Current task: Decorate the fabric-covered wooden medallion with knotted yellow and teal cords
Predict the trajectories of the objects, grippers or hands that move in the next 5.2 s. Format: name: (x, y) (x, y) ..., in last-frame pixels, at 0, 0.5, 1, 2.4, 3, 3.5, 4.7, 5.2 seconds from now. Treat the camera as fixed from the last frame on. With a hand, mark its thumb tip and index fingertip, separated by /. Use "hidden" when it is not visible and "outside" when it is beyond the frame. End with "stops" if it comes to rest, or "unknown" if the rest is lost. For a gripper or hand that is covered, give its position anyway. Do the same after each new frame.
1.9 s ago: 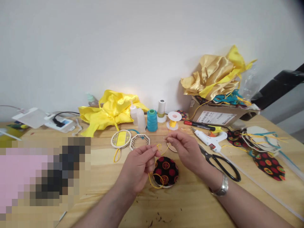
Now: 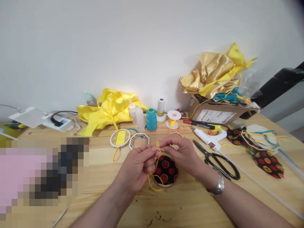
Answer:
yellow cord: (157, 156) (157, 156) (161, 155) (158, 154) (158, 154) (159, 153) (160, 149) (159, 148)
left hand: (159, 149)/(158, 152) (161, 150)/(161, 151) (163, 153)/(166, 154) (160, 148)/(162, 150) (160, 148)/(162, 151) (161, 147)/(162, 149) (158, 149)/(161, 147) (156, 149)/(159, 149)
right hand: (162, 147)/(160, 149) (161, 148)/(161, 148) (163, 156)/(162, 151) (162, 149)/(160, 150) stops

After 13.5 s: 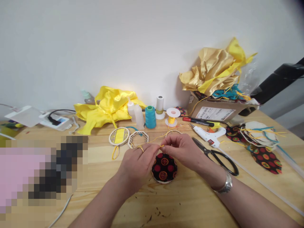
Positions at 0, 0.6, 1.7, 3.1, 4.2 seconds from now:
yellow cord: (161, 146) (160, 147) (161, 145) (161, 148) (160, 157)
left hand: (156, 151)/(159, 147) (155, 151)/(159, 148) (158, 148)/(162, 146) (162, 151)/(166, 155) (162, 149)/(166, 153)
right hand: (162, 149)/(161, 150) (162, 147)/(161, 152) (164, 140)/(165, 146) (163, 140)/(168, 146) (162, 143)/(164, 150)

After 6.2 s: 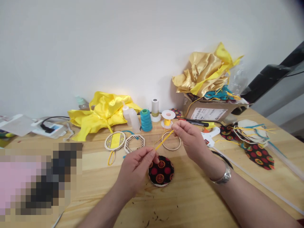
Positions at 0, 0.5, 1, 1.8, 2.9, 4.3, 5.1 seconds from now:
yellow cord: (162, 141) (170, 130) (150, 148) (149, 146) (162, 150) (163, 152) (158, 161)
left hand: (156, 152)/(159, 162) (147, 146)/(148, 138) (156, 149)/(159, 156) (156, 149)/(155, 157) (163, 152)/(165, 159) (158, 151)/(163, 159) (160, 162)/(163, 166)
right hand: (173, 125)/(176, 134) (182, 118)/(182, 125) (153, 162)/(153, 166) (152, 172)/(150, 161) (164, 144)/(164, 150) (172, 137)/(171, 141) (159, 164)/(148, 148)

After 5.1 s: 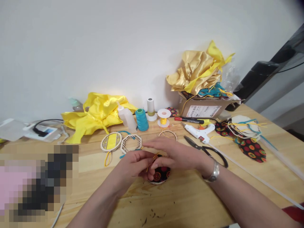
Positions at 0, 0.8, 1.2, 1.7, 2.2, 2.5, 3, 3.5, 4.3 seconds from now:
yellow cord: (153, 160) (157, 145) (147, 162) (154, 153) (148, 147) (147, 146) (147, 146) (148, 145) (150, 146)
black scissors: (207, 151) (207, 151) (207, 151) (207, 151) (207, 151) (203, 155) (204, 159) (174, 176) (171, 171)
left hand: (156, 161)/(159, 164) (143, 160)/(143, 170) (140, 148)/(142, 141) (156, 153)/(158, 160) (149, 147)/(152, 151) (147, 146)/(151, 150) (148, 146)/(152, 149) (147, 148)/(153, 149) (149, 150)/(155, 149)
right hand: (154, 163)/(142, 148) (171, 132)/(170, 134) (158, 149)/(158, 153) (156, 150)/(155, 155) (171, 135)/(167, 133) (207, 159)/(203, 155) (209, 171)/(204, 163) (189, 159)/(168, 199) (179, 153)/(166, 195)

